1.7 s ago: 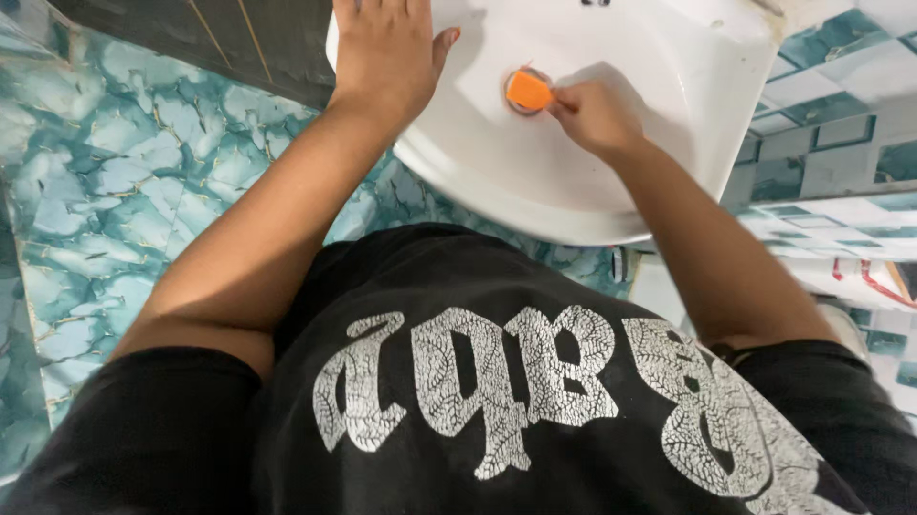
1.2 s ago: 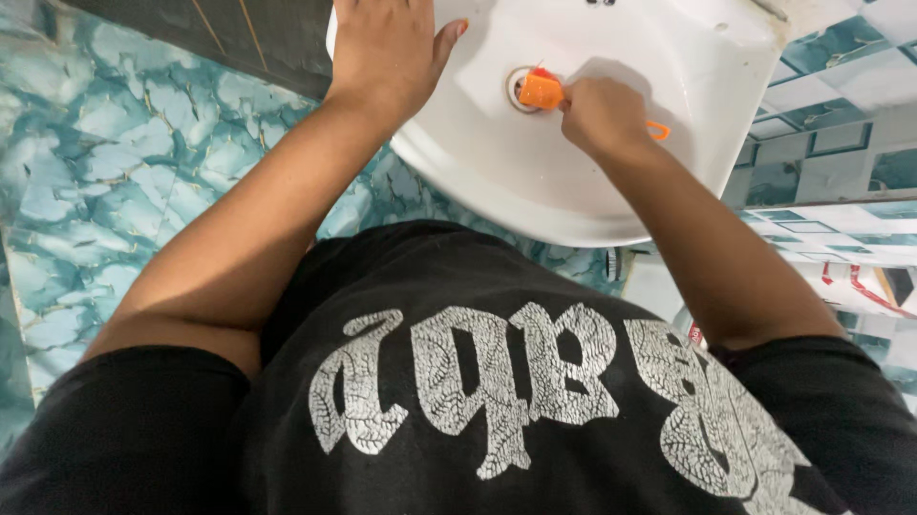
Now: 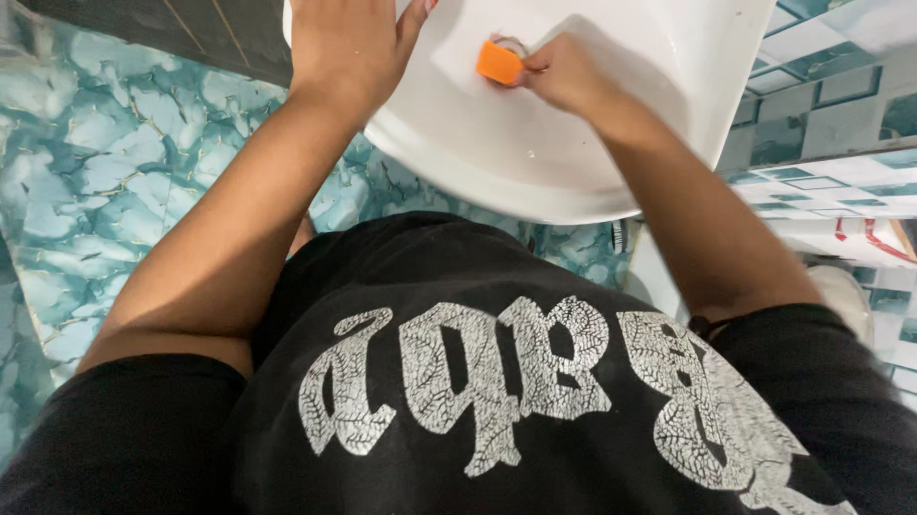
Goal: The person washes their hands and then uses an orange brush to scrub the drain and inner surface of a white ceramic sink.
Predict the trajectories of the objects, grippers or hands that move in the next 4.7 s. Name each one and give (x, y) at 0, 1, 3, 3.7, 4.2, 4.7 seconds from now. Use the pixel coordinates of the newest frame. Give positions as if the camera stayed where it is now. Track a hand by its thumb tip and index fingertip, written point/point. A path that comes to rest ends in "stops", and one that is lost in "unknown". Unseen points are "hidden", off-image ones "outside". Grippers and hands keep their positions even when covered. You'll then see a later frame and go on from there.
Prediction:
orange scrub brush: (529, 70) (549, 72) (529, 87) (595, 60) (570, 53) (542, 71)
left hand: outside/(385, 7) (433, 4)/(378, 1) (435, 6)/outside (425, 1)/outside outside outside
right hand: (529, 74)/(537, 77) (542, 72)/(539, 62) (520, 91)/(527, 89) (585, 60)/(585, 44) (568, 57)/(563, 41) (541, 77)/(539, 75)

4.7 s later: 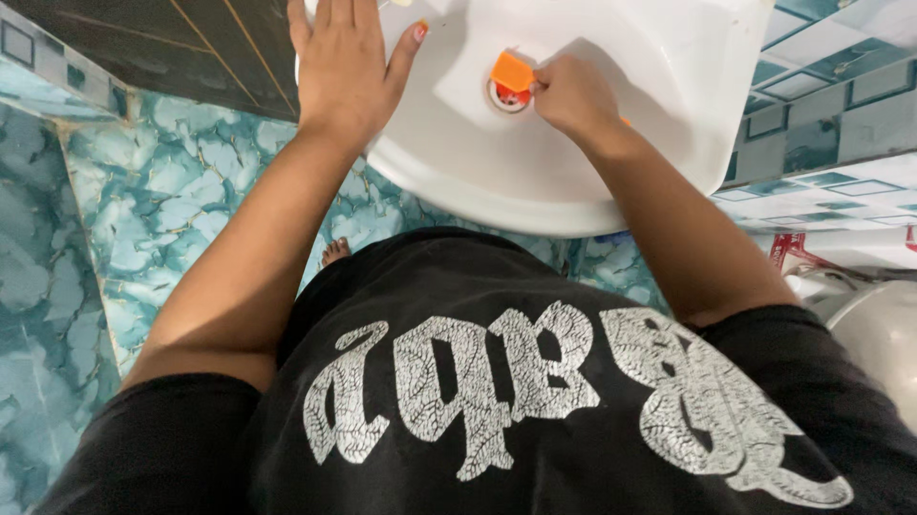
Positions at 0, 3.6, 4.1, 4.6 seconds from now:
left hand: (418, 27)/outside (418, 29)/(370, 21) (416, 27)/outside unknown
right hand: (541, 88)/(540, 87) (527, 89)/(533, 99) (536, 98)/(545, 103) (541, 95)/(550, 106)

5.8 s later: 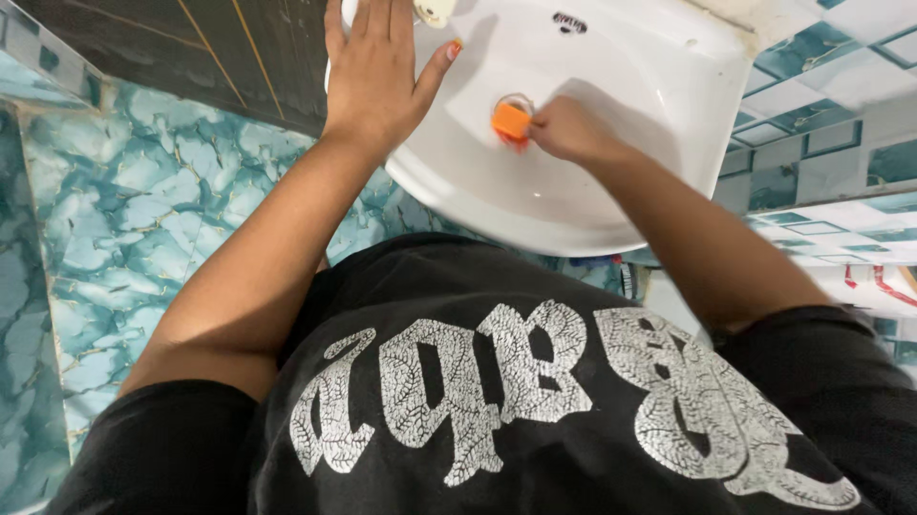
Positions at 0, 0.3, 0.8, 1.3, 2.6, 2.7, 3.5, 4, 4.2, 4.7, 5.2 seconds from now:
orange scrub brush: (539, 129) (568, 119) (616, 102) (635, 86) (552, 130) (549, 114) (540, 126) (548, 132) (528, 122) (532, 130) (535, 123)
cream plastic tap handle: hidden (436, 3) (406, 8) outside (416, 3) stops
left hand: (449, 48)/outside (455, 38)/outside outside outside (422, 44)/outside stops
right hand: (535, 128)/(540, 131) (558, 124)/(563, 129) (625, 89)/(606, 96) (647, 70)/(618, 71) (547, 134)/(545, 139) (543, 120)/(544, 121) (534, 126)/(544, 129) (537, 140)/(542, 140) (520, 131)/(524, 138) (526, 140)/(533, 142) (529, 130)/(534, 135)

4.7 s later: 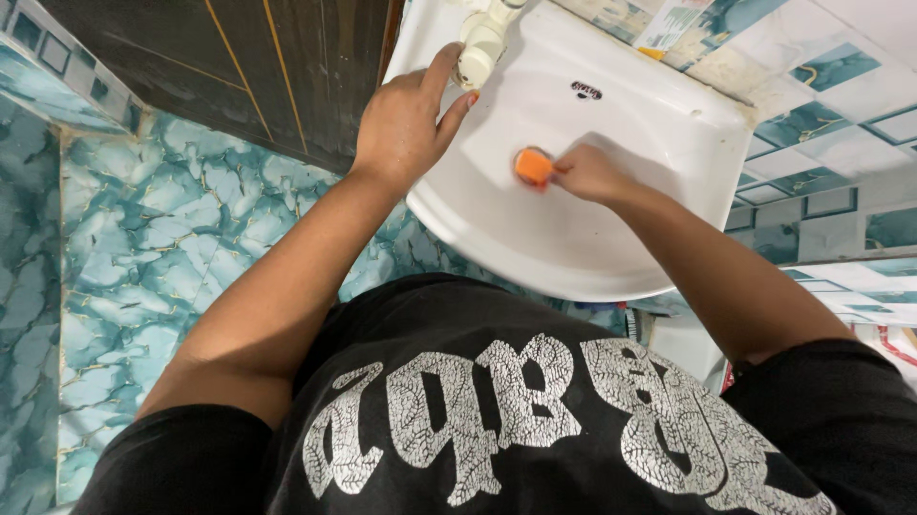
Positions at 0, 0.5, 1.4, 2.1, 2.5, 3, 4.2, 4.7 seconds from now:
orange scrub brush: (557, 172) (560, 165) (573, 179) (569, 154) (571, 162) (566, 164) (679, 153) (676, 158)
left hand: (469, 98)/(453, 43) (472, 93)/(457, 38) (471, 93)/(456, 36) (470, 98)/(455, 41) (468, 98)/(453, 40) (467, 97)/(450, 38) (468, 152)/(457, 127) (492, 202)/(504, 152)
right hand: (552, 180)/(557, 182) (554, 171)/(559, 175) (562, 183)/(565, 186) (556, 167)/(556, 162) (558, 176)/(566, 165) (550, 165)/(560, 165) (707, 137)/(666, 133) (703, 142)/(658, 138)

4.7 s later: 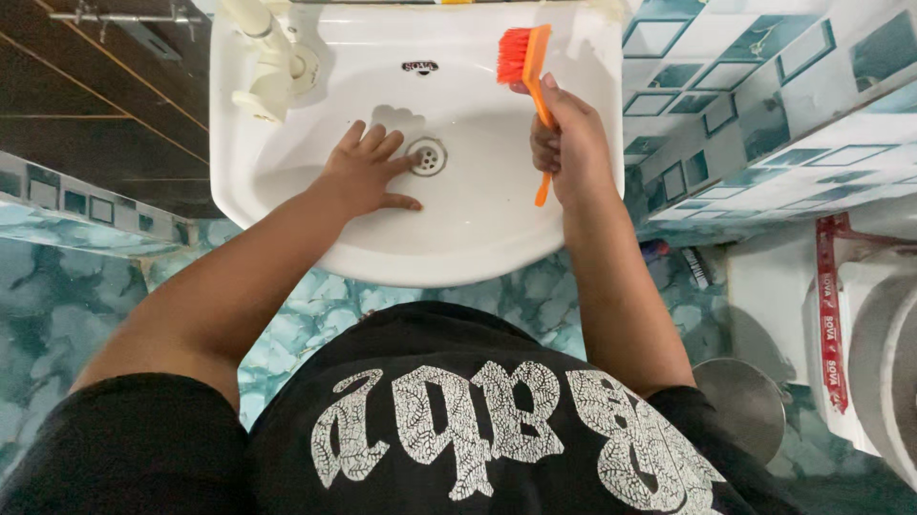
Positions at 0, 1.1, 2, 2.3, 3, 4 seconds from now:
orange scrub brush: (540, 103) (532, 113) (510, 137) (462, 195) (461, 147) (499, 149)
left hand: (417, 209)/(415, 156) (430, 222)/(418, 166) (386, 219)/(355, 215) (385, 217)/(362, 217) (382, 214)/(358, 217) (376, 207)/(365, 176)
right hand: (555, 76)/(517, 90) (538, 91)/(516, 105) (506, 145)/(504, 132) (474, 191)/(465, 180) (460, 155)/(456, 143) (502, 152)/(497, 148)

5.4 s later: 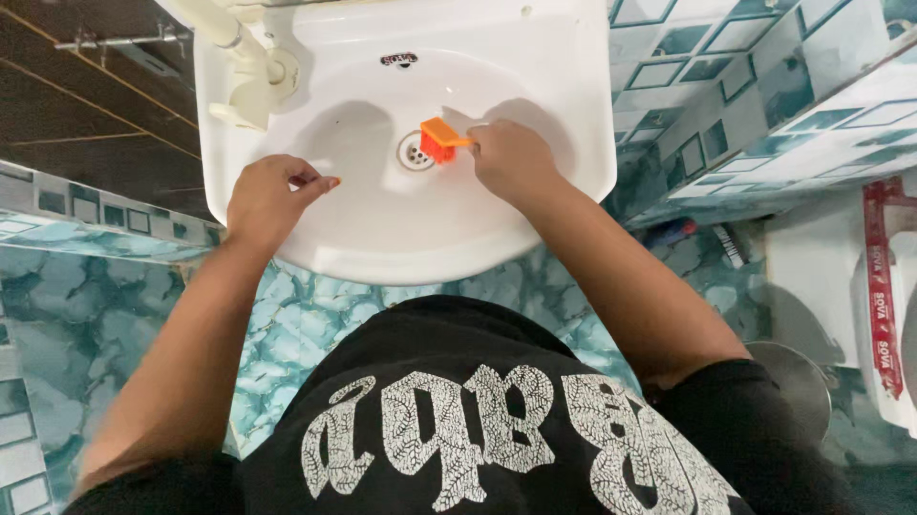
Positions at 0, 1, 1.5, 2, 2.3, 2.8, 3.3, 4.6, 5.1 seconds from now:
orange scrub brush: (467, 143) (425, 117) (421, 115) (447, 104) (443, 99) (425, 110) (436, 99) (409, 103) (412, 124)
left hand: (332, 184)/(317, 184) (279, 172)/(275, 190) (300, 177)/(293, 198) (323, 187)/(315, 194) (327, 190)/(319, 197) stops
right hand: (477, 145)/(469, 139) (422, 117)/(416, 126) (423, 111)/(401, 115) (432, 126)/(437, 115) (434, 124)/(433, 104) (416, 106)/(420, 114) (425, 106)/(423, 111) (402, 121)/(409, 119) (391, 128)/(414, 142)

